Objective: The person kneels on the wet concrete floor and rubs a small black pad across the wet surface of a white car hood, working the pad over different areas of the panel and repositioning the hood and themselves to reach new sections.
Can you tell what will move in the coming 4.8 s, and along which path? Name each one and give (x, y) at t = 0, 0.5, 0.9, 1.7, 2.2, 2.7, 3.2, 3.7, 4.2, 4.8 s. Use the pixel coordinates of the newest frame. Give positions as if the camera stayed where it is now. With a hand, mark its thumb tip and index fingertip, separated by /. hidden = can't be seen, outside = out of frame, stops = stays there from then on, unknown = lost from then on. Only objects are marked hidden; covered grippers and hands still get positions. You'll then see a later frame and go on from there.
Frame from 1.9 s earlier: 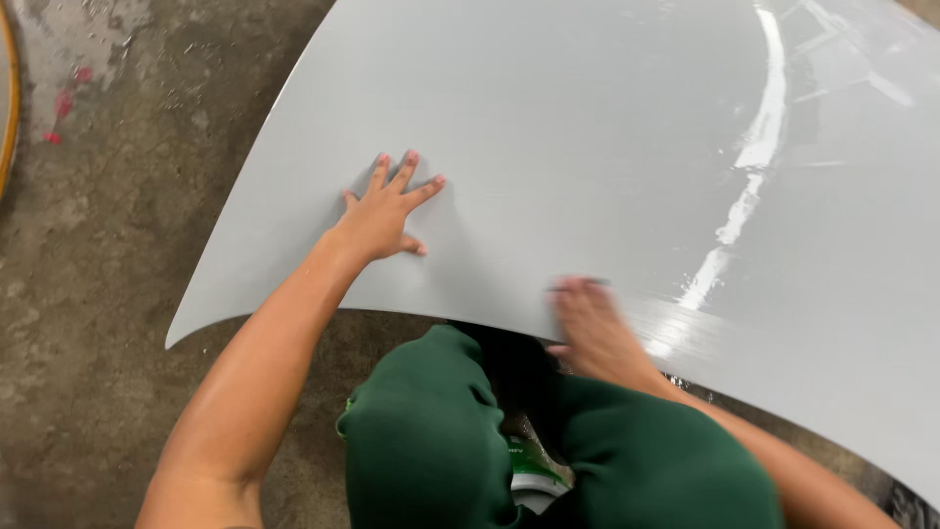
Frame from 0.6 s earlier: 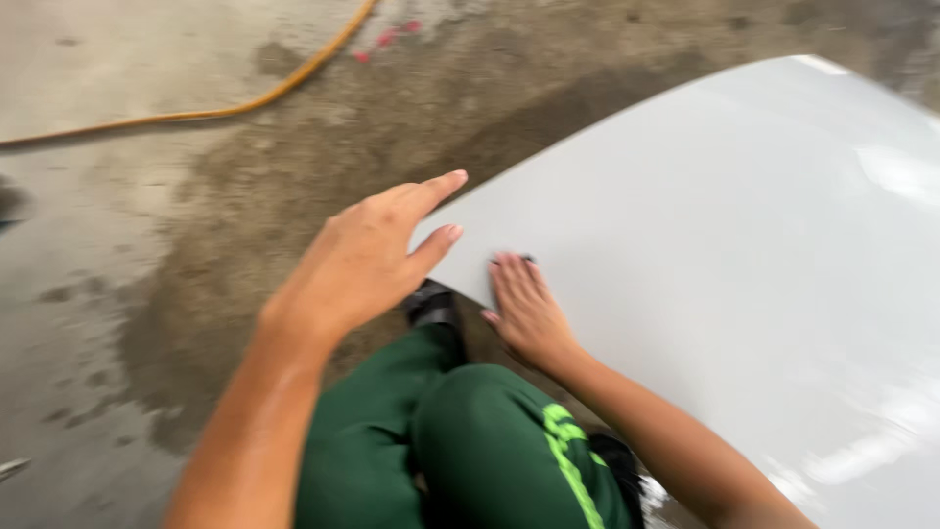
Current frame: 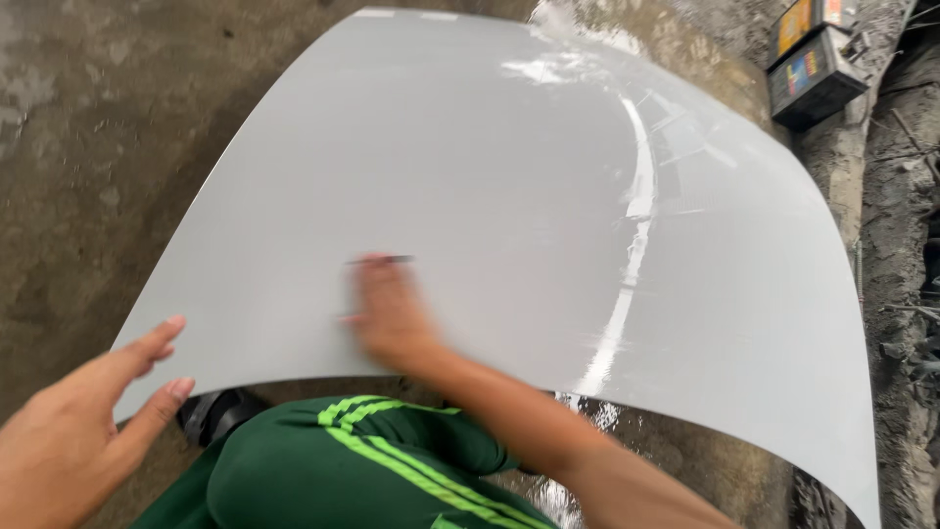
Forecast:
small black sanding pad: (382, 266) (737, 300) (360, 202) (426, 142) (749, 243) (277, 155) (560, 203) (228, 226) (231, 285) (344, 311)
left hand: (183, 385)/(171, 318) (154, 353)/(150, 301) (409, 371)/(401, 329) (370, 347)/(415, 275) (386, 345)/(431, 275) (375, 334)/(398, 286) (129, 286)/(97, 272) (69, 261)/(51, 249) (41, 328)/(25, 322) (24, 335)/(12, 330)
right hand: (352, 316)/(366, 269) (708, 279)/(736, 278) (340, 245)/(353, 200) (394, 170)/(414, 133) (716, 215)/(738, 215) (262, 201)/(269, 161) (529, 213)/(549, 193) (217, 279)/(209, 230) (239, 336)/(219, 291) (357, 362)/(332, 316)

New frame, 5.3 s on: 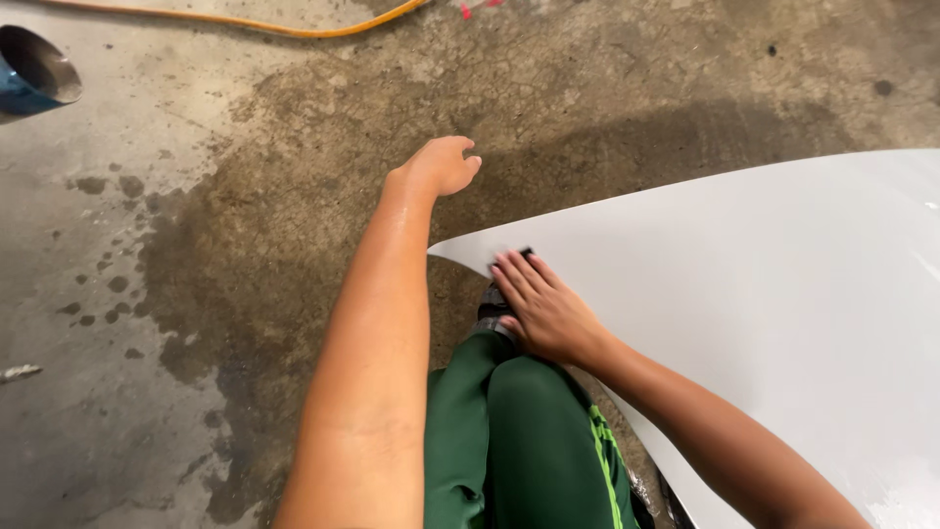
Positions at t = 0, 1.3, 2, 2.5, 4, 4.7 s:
small black sanding pad: (515, 262) outside outside outside outside outside
left hand: (480, 163)/(472, 143) (572, 210)/(564, 190) outside (819, 511)/(863, 494) (814, 472)/(872, 454) (824, 487)/(882, 470)
right hand: (487, 315)/(485, 255) outside/(774, 512) outside outside outside outside

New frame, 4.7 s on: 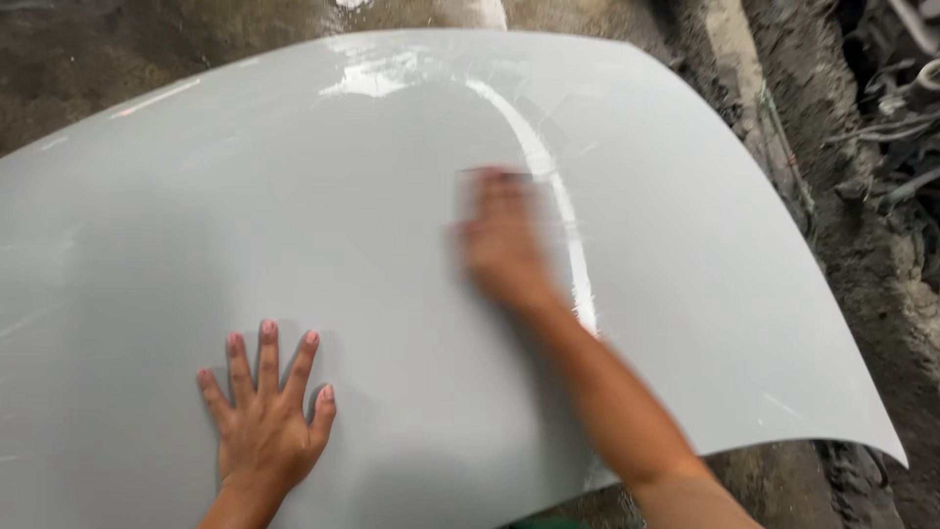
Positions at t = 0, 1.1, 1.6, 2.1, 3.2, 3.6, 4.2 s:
small black sanding pad: (496, 179) (694, 135) (388, 185) hidden (362, 124) (575, 64) (630, 55)
left hand: (324, 395)/(307, 339) (340, 389)/(323, 335) (338, 377)/(319, 320) (360, 291)/(341, 247) (333, 297)/(318, 243) (339, 298)/(325, 245) (344, 311)/(331, 253)
right hand: (475, 230)/(495, 185) (667, 143)/(691, 125) (399, 241)/(399, 191) (486, 135)/(512, 101) (362, 160)/(366, 116) (542, 87)/(558, 66) (602, 43)/(617, 46)

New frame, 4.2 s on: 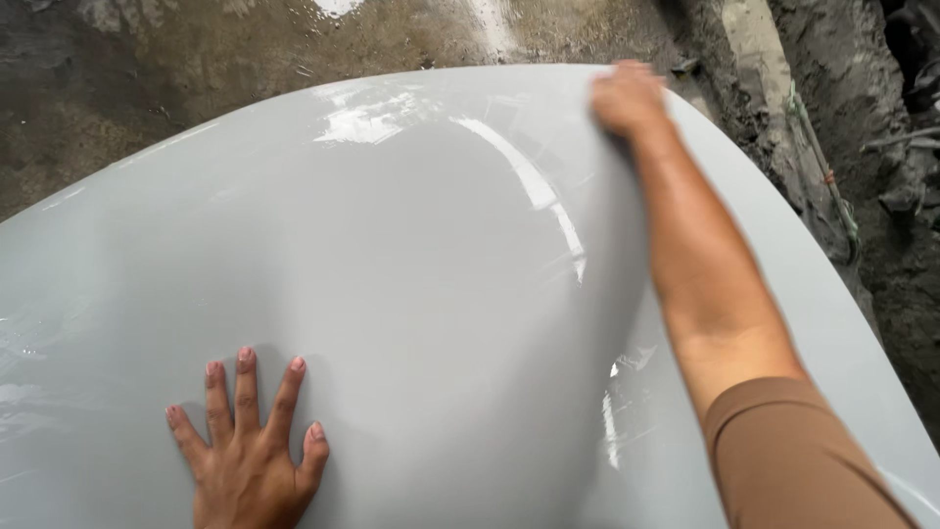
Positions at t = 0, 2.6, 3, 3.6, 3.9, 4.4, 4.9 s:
small black sanding pad: (629, 78) (551, 242) (784, 201) (695, 208) (631, 231) (622, 264) (576, 313)
left hand: (311, 428)/(291, 365) (280, 403)/(254, 350) (279, 402)/(249, 352) (274, 401)/(248, 345) (276, 401)/(250, 348) stops
right hand: (596, 68)/(614, 67) (523, 302)/(547, 247) (695, 204)/(718, 174) (623, 246)/(663, 208) (590, 276)/(624, 231) (603, 297)/(634, 260) (560, 348)/(592, 298)

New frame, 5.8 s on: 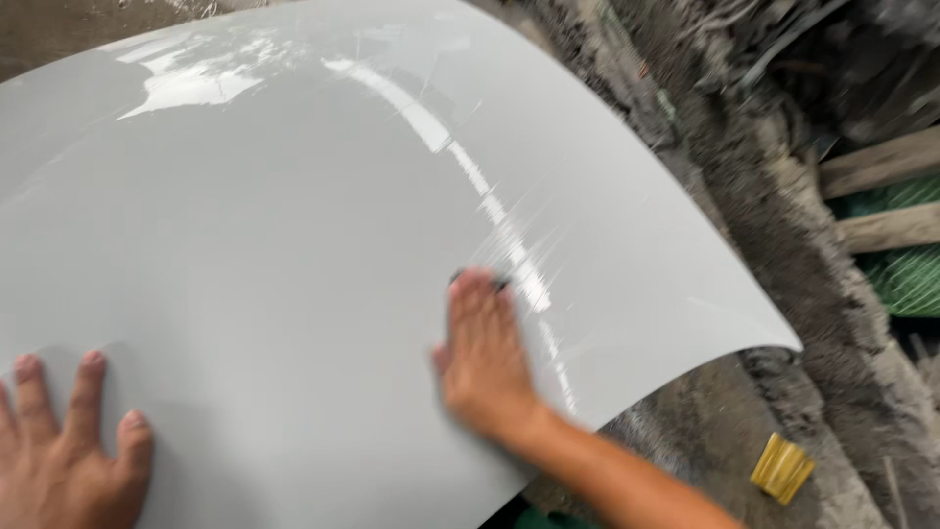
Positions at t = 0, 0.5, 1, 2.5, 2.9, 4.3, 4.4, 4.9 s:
small black sanding pad: (480, 285) (507, 271) (561, 266) (709, 308) (785, 326) (396, 449) (367, 463) (302, 383)
left hand: (144, 410)/(100, 363) (137, 417)/(97, 362) (122, 408)/(92, 350) unknown
right hand: (448, 340)/(472, 285) (475, 318)/(503, 271) (525, 293)/(564, 253) (684, 302)/(722, 288) (762, 304)/(790, 296) (400, 499)/(413, 441) (385, 511)/(389, 452) (318, 434)/(321, 375)

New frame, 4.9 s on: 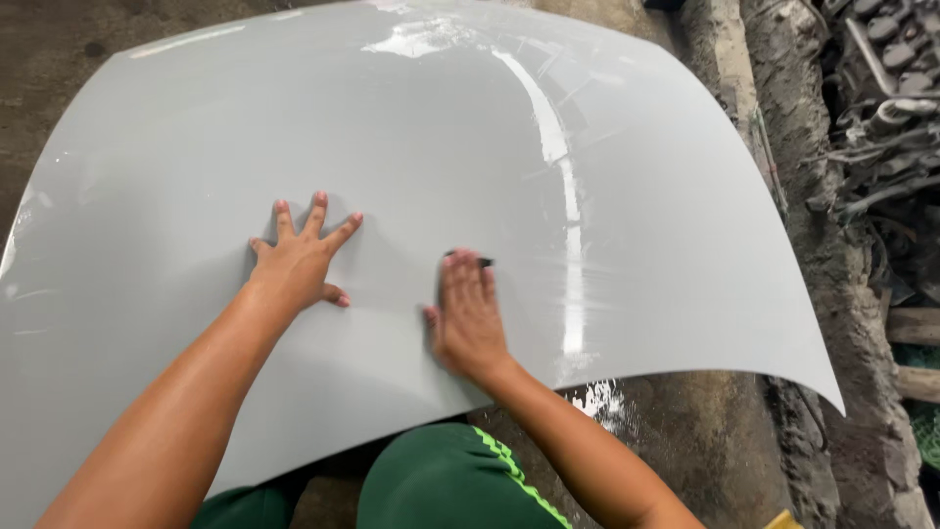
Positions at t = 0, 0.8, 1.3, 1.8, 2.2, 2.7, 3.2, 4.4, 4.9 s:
small black sanding pad: (468, 264) (537, 179) (278, 138) (549, 74) (300, 69) (485, 57) (679, 91) (511, 108) (531, 114)
left hand: (346, 311)/(358, 222) (316, 351)/(290, 247) (314, 347)/(291, 242) (255, 377)/(222, 275) (250, 383)/(217, 281) (231, 344)/(212, 285) (165, 305)/(176, 270) unknown
right hand: (461, 306)/(484, 265) (516, 204)/(533, 168) (273, 181)/(275, 137) (517, 87)/(520, 89) (276, 104)/(282, 67) (462, 74)/(474, 50) (653, 74)/(668, 67) (495, 154)/(500, 114) (510, 151)/(528, 114)

